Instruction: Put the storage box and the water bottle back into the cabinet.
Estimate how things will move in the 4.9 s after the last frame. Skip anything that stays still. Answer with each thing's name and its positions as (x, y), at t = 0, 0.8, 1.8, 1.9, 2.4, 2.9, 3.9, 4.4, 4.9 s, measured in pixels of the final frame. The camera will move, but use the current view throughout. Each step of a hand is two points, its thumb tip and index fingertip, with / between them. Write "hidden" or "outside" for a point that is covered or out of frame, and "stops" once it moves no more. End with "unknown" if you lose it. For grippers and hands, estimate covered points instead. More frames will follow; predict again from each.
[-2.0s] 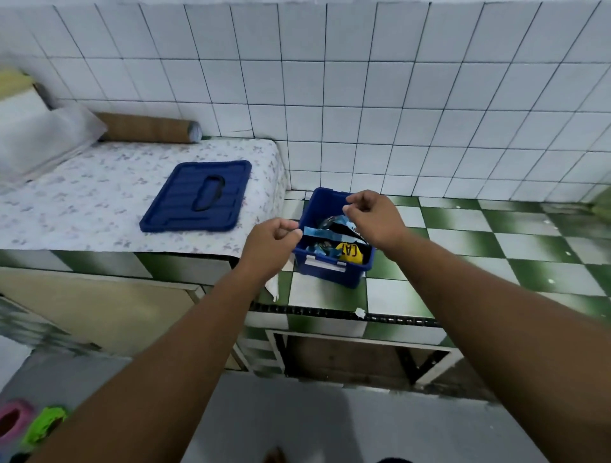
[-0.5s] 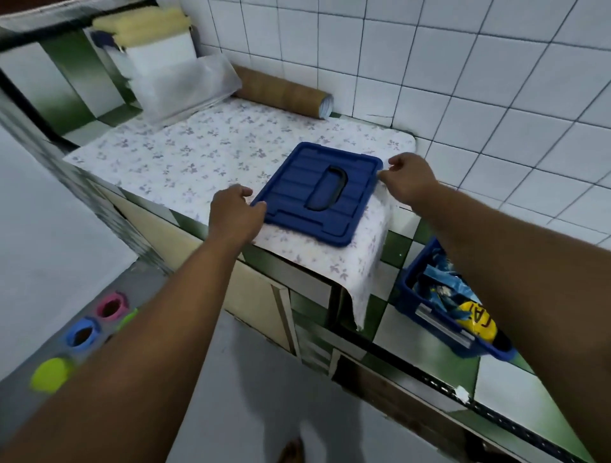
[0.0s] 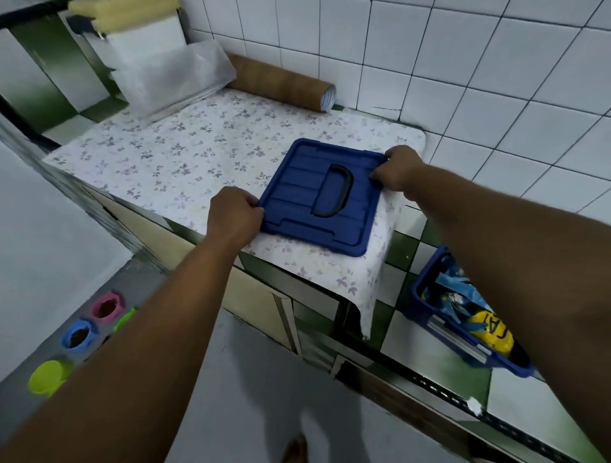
blue box lid with black handle: (323, 196) (456, 209) (493, 289) (495, 289) (488, 282) (488, 284) (480, 285) (480, 285) (485, 285)
gray plastic latch clip: hidden hidden hidden hidden hidden hidden hidden (518, 228) (514, 210)
left hand: (257, 209)/(255, 203) (375, 198)/(376, 189) (422, 281)/(417, 273) (422, 280)/(415, 270) (420, 282)/(415, 275) (424, 283)/(420, 287) (419, 282)/(414, 289) stops
right hand: (376, 174)/(382, 171) (513, 205)/(546, 189) (556, 290)/(563, 275) (557, 289)/(566, 278) (549, 275)/(551, 260) (566, 243)/(562, 255) (513, 260)/(505, 257) (526, 247)/(520, 236) (533, 221)/(523, 212)

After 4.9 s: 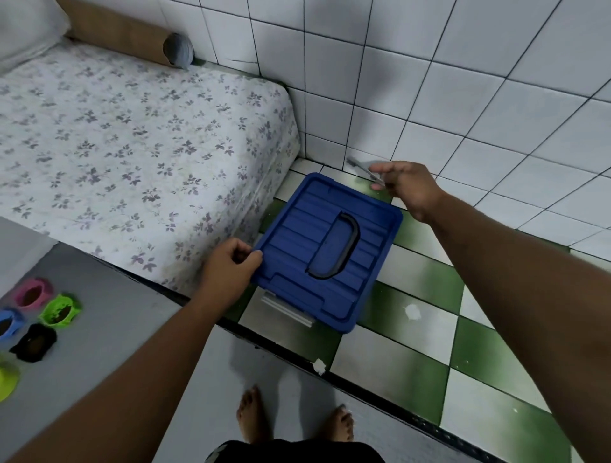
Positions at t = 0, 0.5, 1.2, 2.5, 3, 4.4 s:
gray plastic latch clip: (365, 170) (353, 183) (350, 185) (346, 188) (344, 188) (384, 232)
left hand: (259, 251)/(252, 259) (259, 250)/(254, 260) (258, 251)/(256, 258) (281, 296)/(278, 291) (287, 286)/(283, 287) (265, 262)/(262, 254)
right hand: (384, 181)/(371, 172) (373, 189)/(360, 183) (354, 198)/(361, 191) (353, 197)/(355, 187) (353, 194)/(355, 194) (384, 240)/(390, 237)

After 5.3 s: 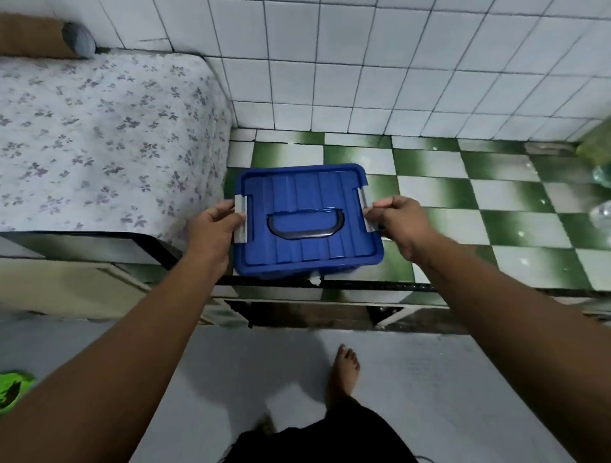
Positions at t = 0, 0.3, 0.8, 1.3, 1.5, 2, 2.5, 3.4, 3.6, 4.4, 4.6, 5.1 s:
blue box lid with black handle: (306, 218) (314, 280) (323, 381) (313, 340) (309, 314) (303, 284) (300, 282) (308, 295) stops
blue plastic storage box: (306, 235) (309, 300) (322, 395) (313, 346) (309, 321) (301, 295) (299, 294) (312, 305) stops
gray plastic latch clip: (367, 208) (385, 287) (391, 396) (350, 340) (340, 313) (328, 284) (326, 281) (328, 289) stops
left hand: (243, 217)/(238, 204) (243, 263)/(244, 252) (262, 360)/(266, 346) (280, 337)/(279, 324) (279, 315)/(277, 302) (282, 286)/(280, 275) (282, 289)/(278, 276) (291, 333)/(287, 317) (302, 331)/(303, 315) (512, 267)/(509, 248) (596, 255)/(589, 236) outside
right hand: (364, 215)/(374, 207) (386, 286)/(390, 293) (392, 398)/(393, 400) (348, 339)/(349, 342) (338, 320)/(340, 316) (329, 297)/(326, 290) (326, 298)/(326, 287) (334, 350)/(343, 318) (346, 346)/(355, 312) (543, 296)/(564, 267) outside outside

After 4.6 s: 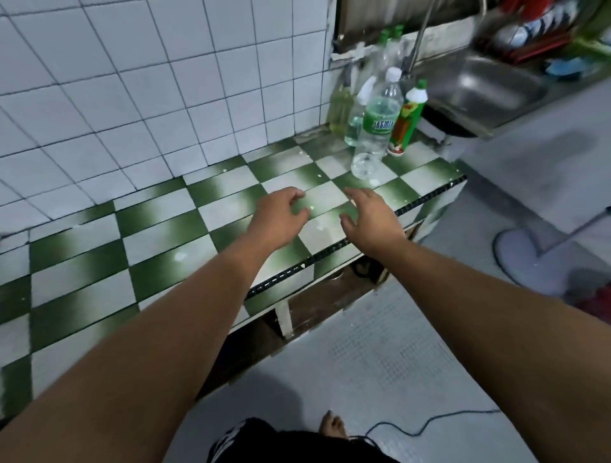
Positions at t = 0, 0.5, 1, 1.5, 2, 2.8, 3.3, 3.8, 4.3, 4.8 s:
clear water bottle with green label: (377, 126) (377, 126) (372, 141) (368, 139) (345, 145) (273, 261) (276, 354) (254, 340) (245, 315) (248, 311)
left hand: (308, 208)/(304, 196) (355, 160)/(347, 152) (373, 150)/(359, 132) (390, 145)/(374, 131) (370, 158)/(359, 145) (308, 302)/(290, 283) (298, 383)/(283, 362) (269, 362)/(257, 348) (258, 339)/(244, 326) (257, 337)/(246, 326)
right hand: (343, 212)/(348, 187) (397, 143)/(402, 133) (394, 98)/(409, 85) (385, 91)/(387, 84) (361, 98)/(363, 92) (274, 252)/(275, 229) (284, 359)/(276, 331) (255, 350)/(250, 332) (245, 325)/(244, 313) (244, 325)/(247, 307)

